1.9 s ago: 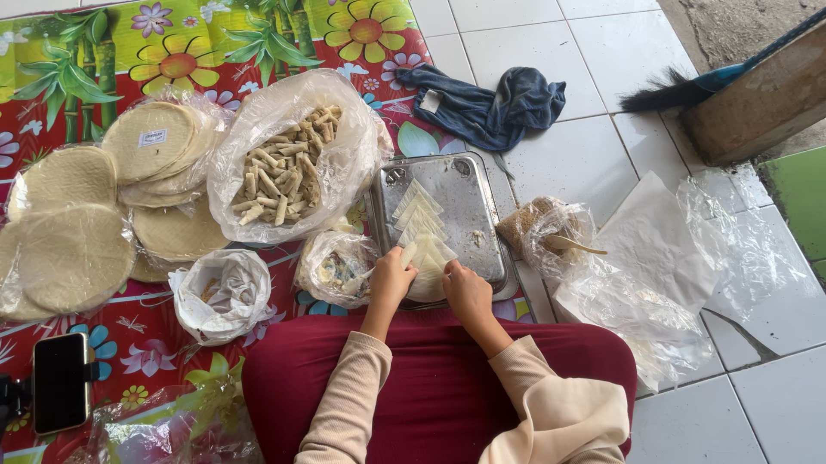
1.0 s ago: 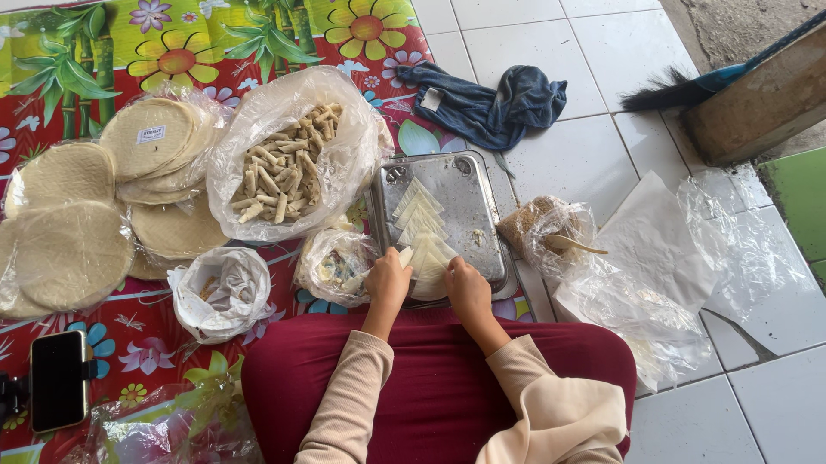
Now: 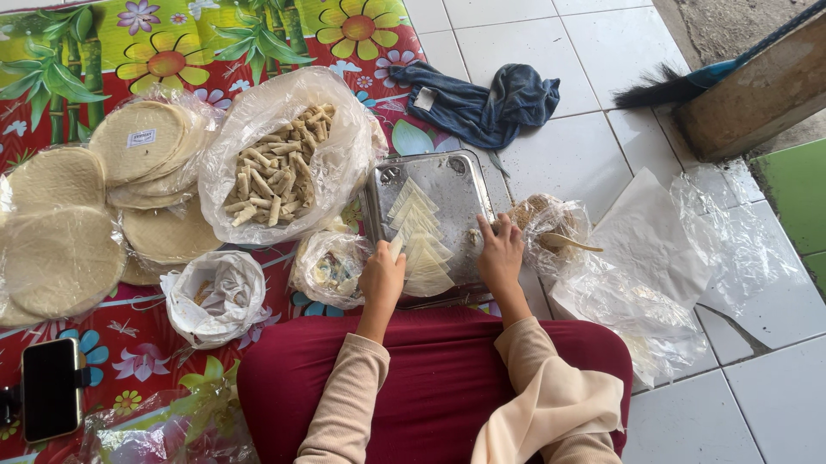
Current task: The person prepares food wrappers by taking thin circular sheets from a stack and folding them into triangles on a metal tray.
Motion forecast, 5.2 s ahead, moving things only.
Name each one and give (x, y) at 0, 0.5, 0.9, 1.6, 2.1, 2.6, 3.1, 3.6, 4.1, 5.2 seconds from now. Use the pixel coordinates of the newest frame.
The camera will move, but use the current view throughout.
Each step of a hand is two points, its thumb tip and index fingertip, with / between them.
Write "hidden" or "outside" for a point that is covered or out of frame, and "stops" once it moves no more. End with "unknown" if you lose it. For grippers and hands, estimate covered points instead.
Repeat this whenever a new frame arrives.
bunch of triangular wrapper pieces: (396, 245) (395, 242) (396, 248) (405, 256) stops
left hand: (404, 254)/(389, 251) (405, 246)/(399, 242) (413, 251)/(400, 252) (423, 272)/(397, 261) stops
right hand: (497, 249)/(481, 217) (488, 255)/(474, 242) (476, 258)/(444, 244) (462, 266)/(427, 251) (463, 269)/(423, 264) (456, 259)/(419, 244) (459, 273)/(430, 255) (462, 270)/(425, 249) (463, 264)/(424, 245) (475, 284)/(432, 278)

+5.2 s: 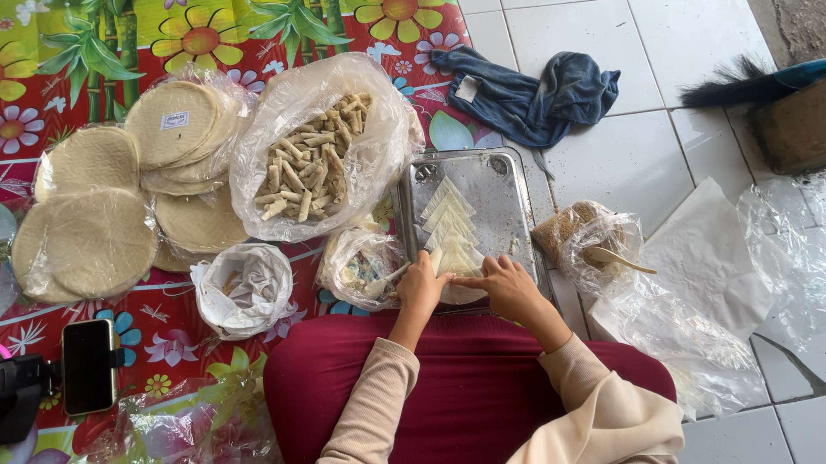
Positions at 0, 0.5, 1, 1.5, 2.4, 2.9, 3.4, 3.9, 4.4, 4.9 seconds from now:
right hand: (503, 291)/(458, 280) (543, 266)/(510, 243) (506, 270)/(470, 252) (504, 269)/(459, 255) (495, 255)/(446, 239) (487, 247)/(460, 220) (495, 270)/(449, 259) (503, 286)/(452, 264) (492, 257)/(445, 240) (515, 258)/(488, 251)

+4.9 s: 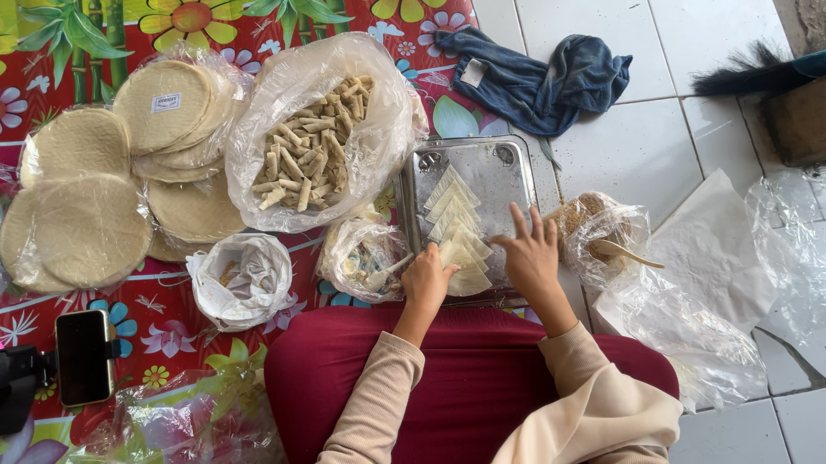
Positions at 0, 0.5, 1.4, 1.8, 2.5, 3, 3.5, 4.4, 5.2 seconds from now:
bunch of triangular wrapper pieces: (444, 251) (447, 249) (447, 254) (446, 256) (303, 244) (311, 243) (319, 238) (431, 229) (432, 228)
small white plastic spoon: (394, 268) (394, 268) (394, 268) (394, 268) (398, 264) (401, 262) (392, 268) (381, 279) (381, 279)
left hand: (458, 267)/(436, 257) (456, 266)/(440, 261) (451, 267)/(441, 263) (453, 268)/(440, 261) (318, 232)/(319, 229) (324, 231)/(325, 227) (333, 228)/(335, 225) (437, 240)/(431, 215) (439, 238)/(433, 213)
right hand: (521, 250)/(495, 243) (545, 268)/(520, 256) (504, 277)/(455, 259) (501, 223)/(472, 195) (377, 270)/(367, 263) (357, 276)/(356, 264) (420, 251)/(399, 252) (487, 221)/(455, 196) (464, 202)/(460, 199)

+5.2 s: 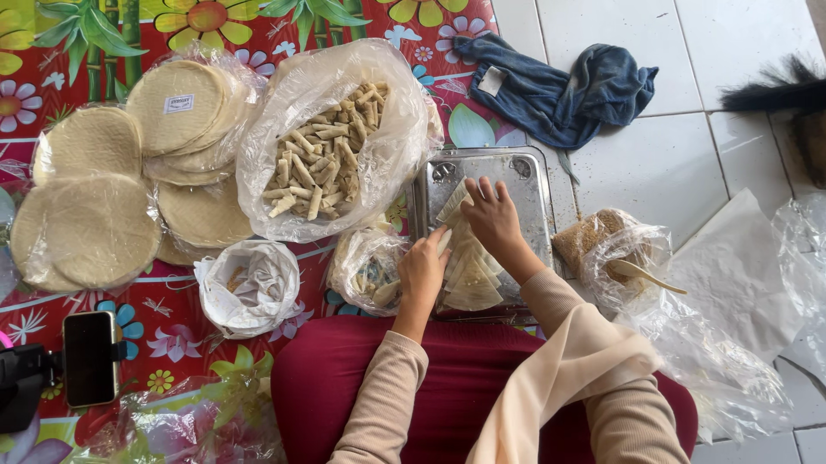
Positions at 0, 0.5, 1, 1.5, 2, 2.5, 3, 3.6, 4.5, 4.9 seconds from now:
right hand: (476, 213)/(472, 210) (492, 235)/(466, 205) (494, 227)/(458, 206) (510, 218)/(460, 209) (497, 202)/(455, 187) (502, 208)/(462, 175) (488, 213)/(460, 184) (486, 222)/(462, 183) (498, 207)/(469, 178) (503, 205)/(466, 184)

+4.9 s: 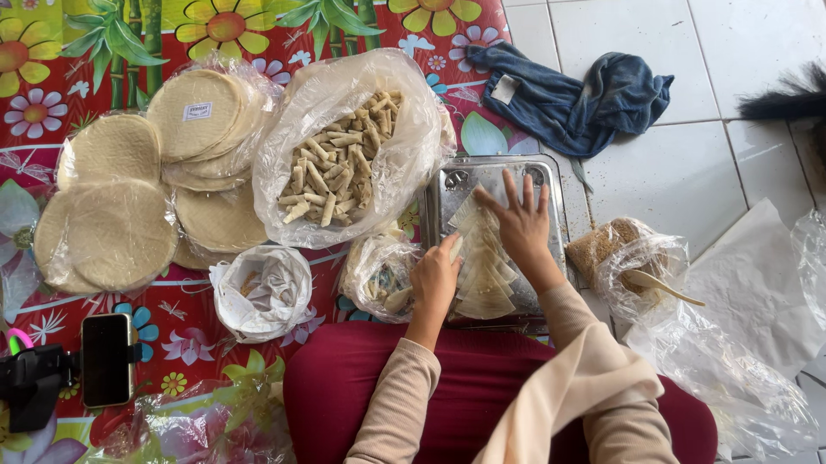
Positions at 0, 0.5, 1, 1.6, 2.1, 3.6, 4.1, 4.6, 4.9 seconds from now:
bunch of triangular wrapper pieces: (456, 246) (448, 250) (441, 273) (437, 265) (436, 273) (445, 286) (445, 298) (509, 351) (687, 432)
beige filling spoon: (659, 285) (659, 285) (659, 285) (659, 285) (659, 285) (659, 285) (659, 285) (656, 292) (635, 286)
left hand: (461, 258)/(454, 232) (459, 256)/(454, 233) (461, 255)/(450, 234) (457, 259)/(449, 235) (456, 260)/(449, 235) (466, 276)/(446, 258) (463, 273)/(455, 263) (486, 271)/(475, 245) (514, 293)/(513, 262)
right hand: (515, 213)/(477, 192) (518, 211)/(478, 181) (518, 237)/(472, 215) (514, 210)/(475, 177) (520, 218)/(480, 184) (511, 213)/(472, 187) (520, 279)/(498, 251) (618, 282)/(624, 271) (641, 280)/(645, 274)

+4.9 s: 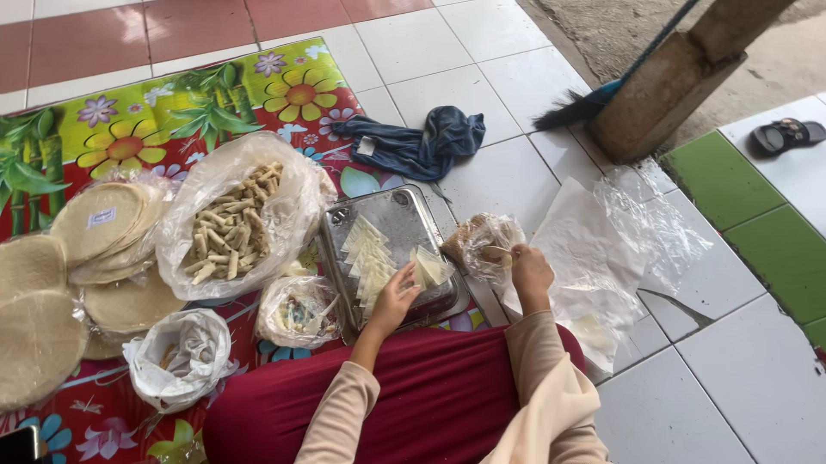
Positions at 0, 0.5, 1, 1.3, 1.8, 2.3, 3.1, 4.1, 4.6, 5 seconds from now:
beige filling spoon: (503, 251) (511, 247) (519, 254) (503, 247) (405, 291) (398, 295) (481, 248) (510, 242) stops
left hand: (418, 287)/(412, 263) (415, 294)/(409, 277) (427, 278)/(426, 272) (433, 284)/(429, 277) (375, 307)/(361, 306) (378, 298)/(369, 303) (386, 300)/(382, 296) (376, 307)/(380, 294) (381, 289)/(373, 293) (381, 287)/(377, 289)
right hand: (515, 251)/(517, 247) (513, 259)/(512, 258) (532, 252)/(529, 252) (517, 248)/(511, 248) (417, 287)/(414, 283) (420, 301)/(406, 291) (446, 263)/(450, 251) (394, 305)/(391, 297) (387, 291)/(392, 289) (390, 285)/(395, 283)

